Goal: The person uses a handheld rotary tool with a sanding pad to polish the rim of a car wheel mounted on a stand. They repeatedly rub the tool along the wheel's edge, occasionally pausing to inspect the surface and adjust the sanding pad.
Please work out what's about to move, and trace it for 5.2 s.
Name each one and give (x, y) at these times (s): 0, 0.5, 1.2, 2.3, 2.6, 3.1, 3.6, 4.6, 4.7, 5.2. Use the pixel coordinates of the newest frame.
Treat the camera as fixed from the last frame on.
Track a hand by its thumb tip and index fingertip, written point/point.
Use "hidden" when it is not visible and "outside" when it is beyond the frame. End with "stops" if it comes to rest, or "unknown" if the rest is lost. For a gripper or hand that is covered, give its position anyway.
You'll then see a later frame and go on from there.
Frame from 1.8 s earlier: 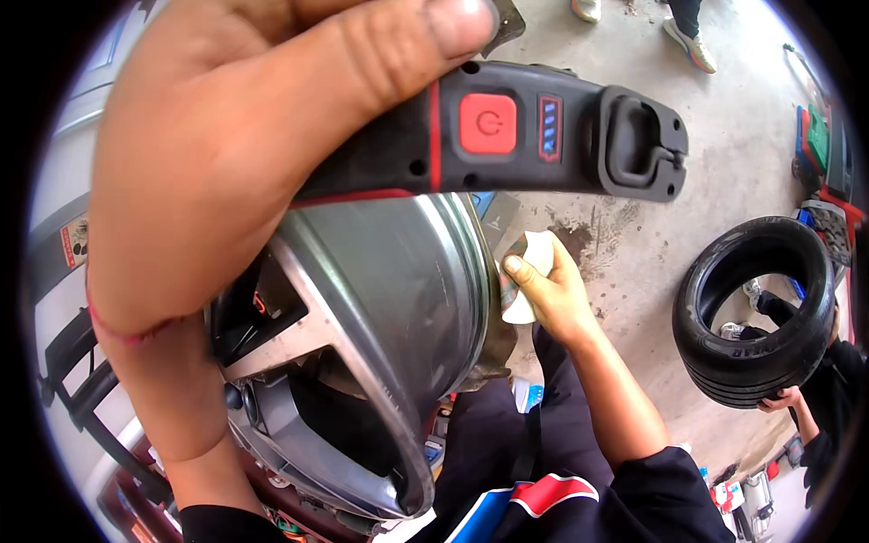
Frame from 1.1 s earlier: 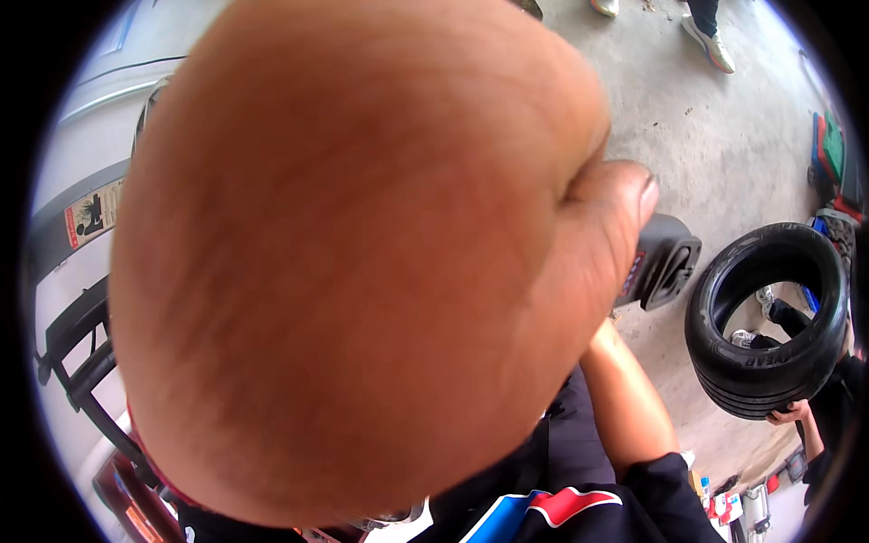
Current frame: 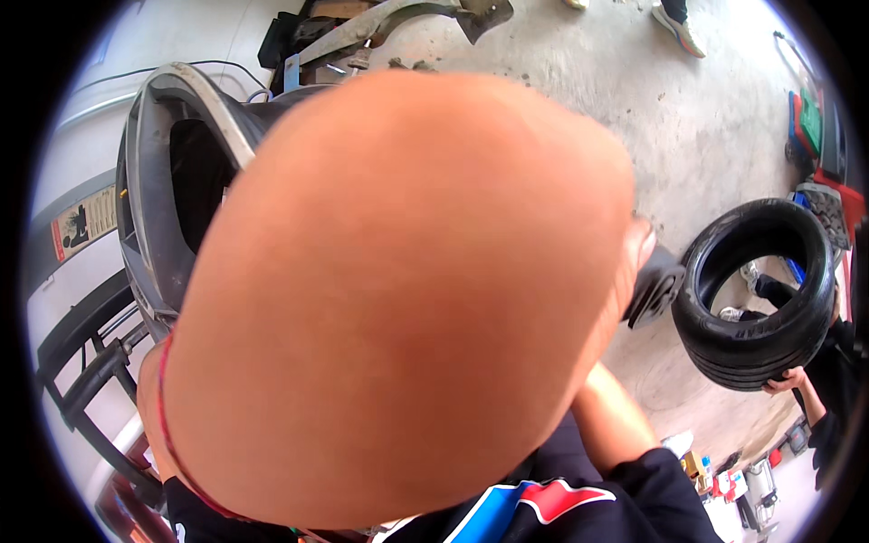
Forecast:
black and red handheld work light: (652, 288) (666, 295) (673, 297) (550, 259) (540, 251) (548, 252) (563, 256) (562, 263) (573, 256) (597, 243)
reddish-brown sandpaper disc: hidden hidden hidden hidden (494, 329) (494, 316) (497, 295) (502, 257) (501, 240) hidden
left hand: (532, 258)/(499, 250) (520, 290)/(493, 278) (546, 192)/(501, 191) (574, 282)/(540, 201) (561, 276)/(529, 190) (558, 262)/(523, 191) (568, 273)/(526, 195) (540, 289)/(532, 213) (552, 280)/(533, 201) (603, 258)/(556, 185)
right hand: (492, 259)/(498, 221) (491, 248)/(498, 206) (502, 256)/(510, 209) (476, 312)/(493, 286) (479, 304)/(496, 268) (484, 282)/(482, 265) (483, 296)/(481, 268) (477, 303)/(472, 274) (476, 303)/(468, 273) (480, 306)/(476, 271)

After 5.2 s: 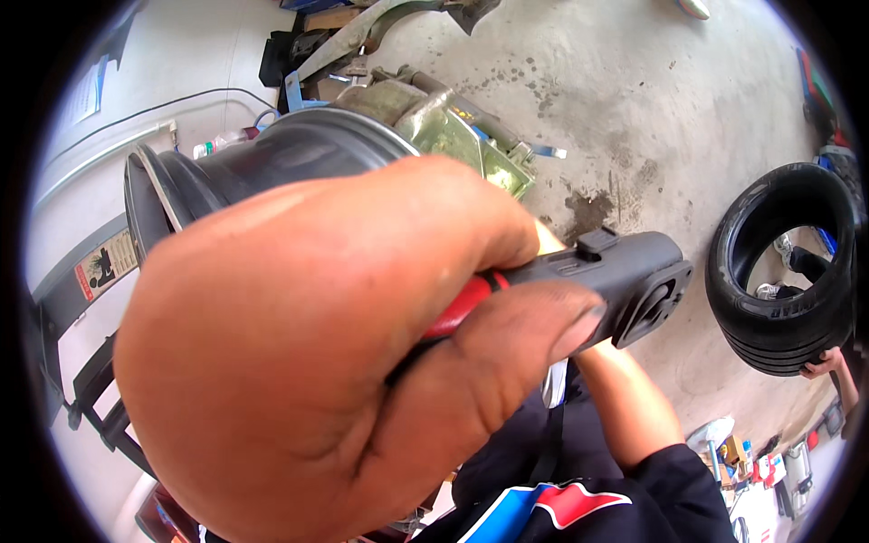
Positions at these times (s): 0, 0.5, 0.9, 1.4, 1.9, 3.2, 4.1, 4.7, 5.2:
black and red handheld work light: (523, 282) (526, 272) (500, 248) (560, 243) (640, 258) (592, 303) (637, 523) (608, 457) (618, 424)
reddish-brown sandpaper disc: hidden hidden hidden hidden hidden (609, 371) (695, 427) (630, 380) (618, 362)
left hand: (523, 304)/(475, 216) (522, 314)/(484, 229) (530, 279)/(467, 210) (514, 279)/(481, 223) (546, 287)/(507, 229) (601, 266)/(506, 209) (650, 473)/(638, 404) (607, 403)/(606, 373) (603, 413)/(597, 355)
right hand: (490, 311)/(485, 275) (498, 298)/(495, 261) (491, 267)/(491, 233) (513, 264)/(515, 228) (499, 245)/(507, 212) (585, 322)/(587, 277) (691, 415)/(712, 411) (671, 380)/(650, 326) (646, 353)/(642, 348)

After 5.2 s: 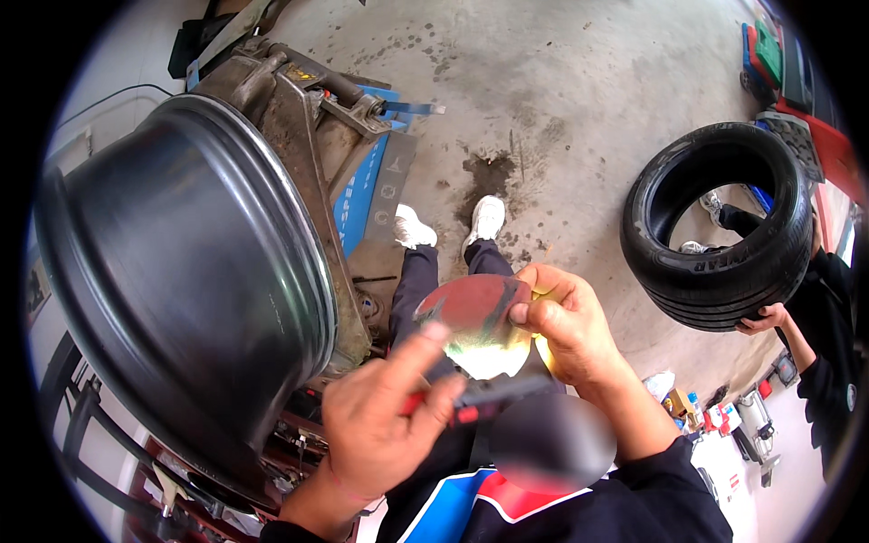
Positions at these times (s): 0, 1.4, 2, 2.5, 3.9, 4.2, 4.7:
black and red handheld work light: (475, 399) (539, 396) (534, 400) (514, 375) (466, 294) (426, 302) (401, 379)
reddish-brown sandpaper disc: (475, 323) (480, 289) (491, 290) (497, 275) (502, 323) (467, 332) (450, 379)
left hand: (459, 386)/(431, 316) (506, 323)/(499, 300) (498, 319)/(501, 306) (489, 294)/(499, 285) (490, 328)/(469, 288) (455, 326)/(431, 300) (431, 401)/(388, 367)
right hand: (510, 311)/(506, 305) (518, 323)/(539, 297) (519, 328)/(539, 309) (533, 306)/(547, 279) (518, 309)/(523, 288) (458, 319)/(439, 287) (329, 209)/(344, 216)

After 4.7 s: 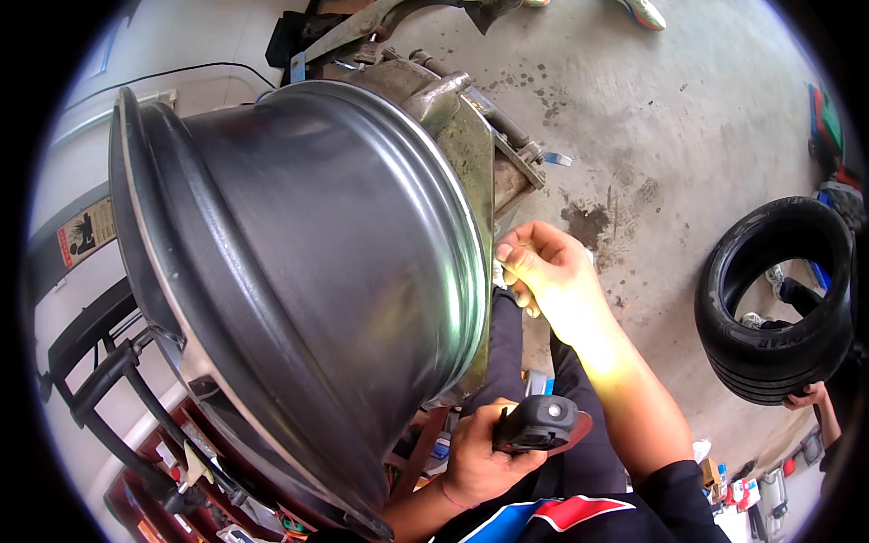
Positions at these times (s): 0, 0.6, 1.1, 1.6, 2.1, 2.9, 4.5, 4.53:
black and red handheld work light: (530, 426) (535, 425) (530, 419) (541, 426) (547, 418) (554, 536) (428, 46) (425, 41)
reddish-brown sandpaper disc: (576, 432) (579, 433) (576, 431) (585, 433) (576, 382) (551, 282) (514, 225) (515, 225)
left hand: (552, 450)/(519, 414) (545, 446)/(519, 416) (550, 445)/(520, 411) (554, 450)/(526, 415) (562, 442)/(532, 404) outside/(529, 509) (340, 76)/(360, 47) (337, 73)/(357, 45)
right hand: (498, 256)/(506, 264) (483, 250)/(502, 260) (486, 255)/(503, 266) (482, 244)/(498, 256) (472, 187)/(489, 202) (551, 245)/(545, 236) (476, 214)/(502, 212) (474, 209)/(500, 208)

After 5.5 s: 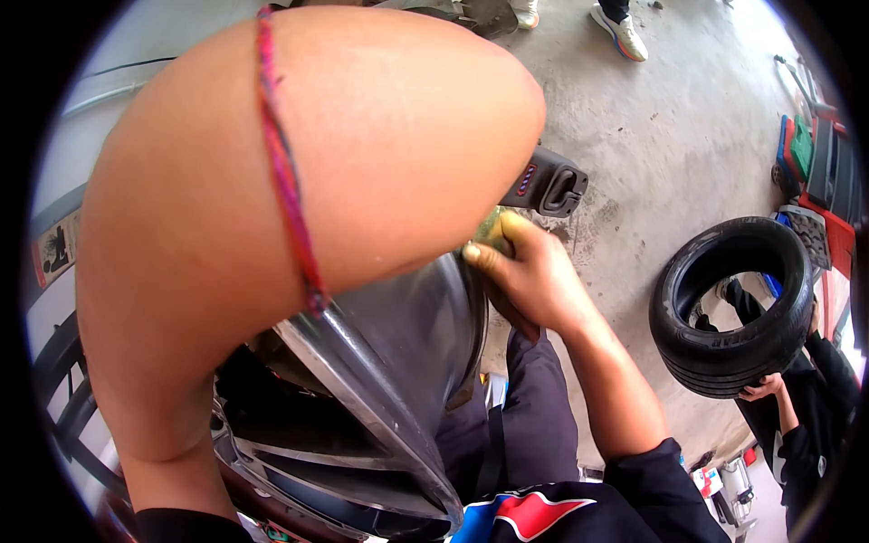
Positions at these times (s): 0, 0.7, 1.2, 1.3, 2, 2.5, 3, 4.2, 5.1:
black and red handheld work light: (532, 181) (551, 193) (553, 196) (532, 187) (492, 188) (523, 185) (537, 176) (541, 206) (532, 192)
reddish-brown sandpaper disc: (505, 282) (496, 302) (497, 321) (481, 293) (474, 328) (498, 311) (494, 288) (492, 296) (498, 297)
left hand: (444, 186)/(456, 149) (444, 184)/(452, 151) (458, 186)/(456, 163) (456, 191)/(452, 168) (446, 210)/(431, 196) (456, 207)/(438, 201) (450, 178)/(460, 142) (441, 201)/(433, 185) (439, 201)/(428, 175)
right hand: (467, 258)/(492, 255) (461, 241)/(480, 255) (468, 253)/(490, 268) (459, 244)/(483, 261) (466, 281)/(494, 289) (476, 268)/(502, 279) (487, 237)/(507, 239) (488, 294)/(500, 284) (477, 311)/(463, 285)

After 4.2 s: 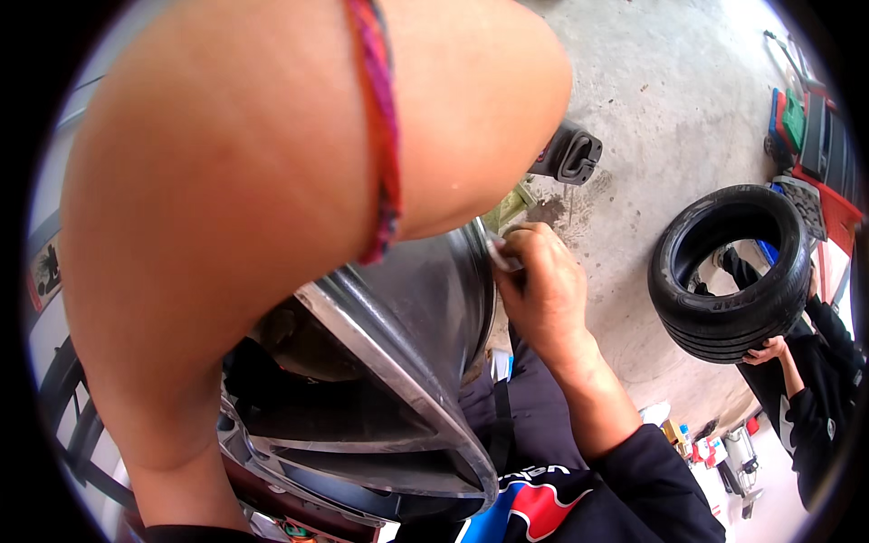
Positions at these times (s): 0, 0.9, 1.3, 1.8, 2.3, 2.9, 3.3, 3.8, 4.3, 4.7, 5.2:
black and red handheld work light: (559, 152) (550, 141) (525, 136) (528, 141) (527, 138) (517, 126) (433, 47) (432, 96) (434, 89) (435, 84) (441, 83)
reddish-brown sandpaper disc: (505, 258) (511, 259) (485, 233) (497, 244) (480, 201) (468, 181) (538, 264) (508, 227) (486, 190) (468, 160) (471, 171)
left hand: (469, 147)/(458, 137) (466, 149)/(452, 128) (477, 163)/(463, 137) (419, 149)/(422, 131) (439, 168)/(433, 128) (441, 154)/(433, 108) (363, 99)/(389, 52) (362, 124)/(372, 86) (366, 114)/(367, 78) (360, 119)/(361, 82) (368, 118)/(370, 84)
right hand: (500, 257)/(512, 245) (490, 274)/(477, 247) (480, 255)/(469, 228) (480, 264)/(473, 236) (467, 215)/(465, 193) (459, 187)/(462, 166) (523, 268)/(528, 236) (495, 229)/(504, 190) (467, 211)/(454, 185) (458, 195)/(443, 169) (457, 192)/(445, 166)

